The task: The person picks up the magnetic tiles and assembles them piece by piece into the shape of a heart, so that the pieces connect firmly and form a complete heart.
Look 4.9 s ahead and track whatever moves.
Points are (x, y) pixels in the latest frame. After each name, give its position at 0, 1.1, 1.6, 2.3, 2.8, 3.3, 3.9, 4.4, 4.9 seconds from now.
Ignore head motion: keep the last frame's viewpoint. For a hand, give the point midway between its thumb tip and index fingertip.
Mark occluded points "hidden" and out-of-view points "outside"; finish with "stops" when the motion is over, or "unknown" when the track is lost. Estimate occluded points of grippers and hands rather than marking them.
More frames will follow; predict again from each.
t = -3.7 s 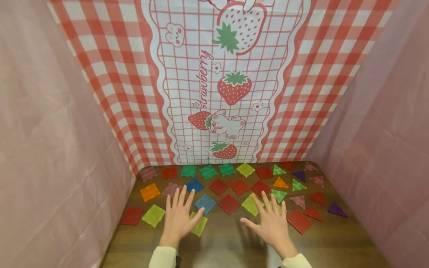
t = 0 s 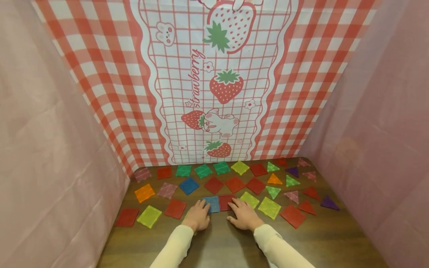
yellow square tile: hidden (202, 229) (213, 228) (217, 225) (213, 221) stops
yellow square tile: (249, 200) (248, 212) (240, 221) (232, 222) stops
left hand: (213, 210) (205, 235) (214, 233) (215, 230) (214, 219) (215, 220) (217, 220) (191, 210) (187, 210)
right hand: (233, 209) (253, 216) (245, 226) (234, 227) (233, 218) (234, 218) stops

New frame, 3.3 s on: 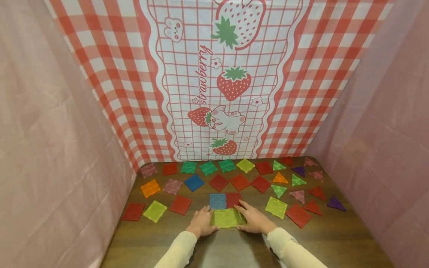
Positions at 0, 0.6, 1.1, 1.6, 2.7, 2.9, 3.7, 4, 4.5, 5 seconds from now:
red square tile: (180, 205) (180, 205) (180, 203) (183, 204) (200, 195) (203, 195) (208, 195) stops
yellow square tile: (276, 207) (276, 207) (276, 207) (276, 207) (276, 207) (276, 207) (276, 207) (275, 207) (273, 206) (262, 211)
left hand: (220, 217) (221, 217) (196, 207) (192, 207) (208, 194) (209, 192) (214, 193) stops

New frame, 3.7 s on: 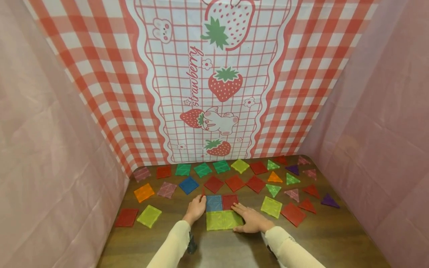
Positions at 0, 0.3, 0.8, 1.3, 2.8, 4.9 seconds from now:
yellow square tile: (271, 207) (270, 207) (268, 206) (257, 211) (241, 195) (240, 197)
left hand: (209, 195) (209, 195) (209, 195) (209, 196) (210, 196) (161, 212)
right hand: (237, 215) (257, 202) (274, 212) (265, 213) (243, 196) (243, 204)

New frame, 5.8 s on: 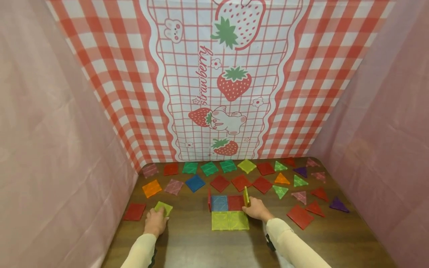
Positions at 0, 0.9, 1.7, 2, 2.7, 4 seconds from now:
yellow square tile: (163, 210) (210, 173) (222, 190) stops
left hand: (171, 214) (210, 173) (224, 188) (223, 188) (216, 188) (215, 192)
right hand: (249, 205) (248, 207) (248, 208) (249, 207) (249, 207) (294, 218)

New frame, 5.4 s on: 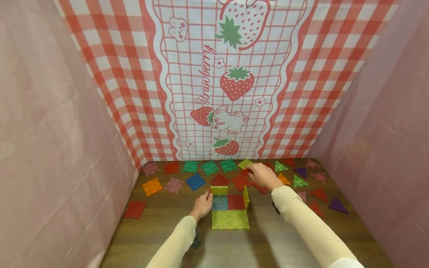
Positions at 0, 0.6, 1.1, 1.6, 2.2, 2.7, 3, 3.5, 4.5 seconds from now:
red square tile: (247, 176) (235, 185) (235, 187) (235, 187) (236, 191) stops
left hand: (216, 191) (216, 191) (216, 191) (216, 191) (216, 191) (216, 192) (216, 191) (216, 192) (147, 203)
right hand: (251, 174) (236, 183) (236, 185) (238, 186) (242, 190) (261, 203) (262, 202) (256, 196) (248, 192)

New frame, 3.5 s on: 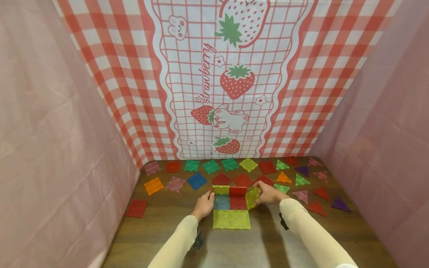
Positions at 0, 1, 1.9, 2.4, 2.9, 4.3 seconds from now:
light blue square tile: (221, 203) (221, 203) (221, 203) (221, 203) (221, 203) (205, 202)
red square tile: (237, 203) (237, 203) (237, 203) (237, 203) (237, 203) (221, 202)
yellow square tile: (222, 219) (222, 219) (222, 219) (222, 219) (222, 219) (205, 220)
yellow square tile: (240, 220) (240, 220) (240, 220) (240, 220) (240, 220) (223, 219)
red square tile: (211, 197) (211, 197) (211, 197) (211, 197) (211, 197) (195, 195)
yellow square tile: (252, 198) (248, 196) (248, 197) (249, 198) (249, 198) (231, 197)
yellow square tile: (221, 190) (221, 190) (221, 190) (221, 190) (221, 190) (204, 190)
red square tile: (237, 191) (237, 191) (237, 191) (237, 191) (237, 191) (220, 189)
red square tile: (136, 208) (140, 206) (148, 206) (193, 210) (211, 214) (194, 214)
left hand: (217, 191) (148, 202) (155, 209) (200, 209) (217, 208) (201, 197)
right hand: (257, 195) (249, 191) (248, 192) (248, 192) (248, 192) (265, 181)

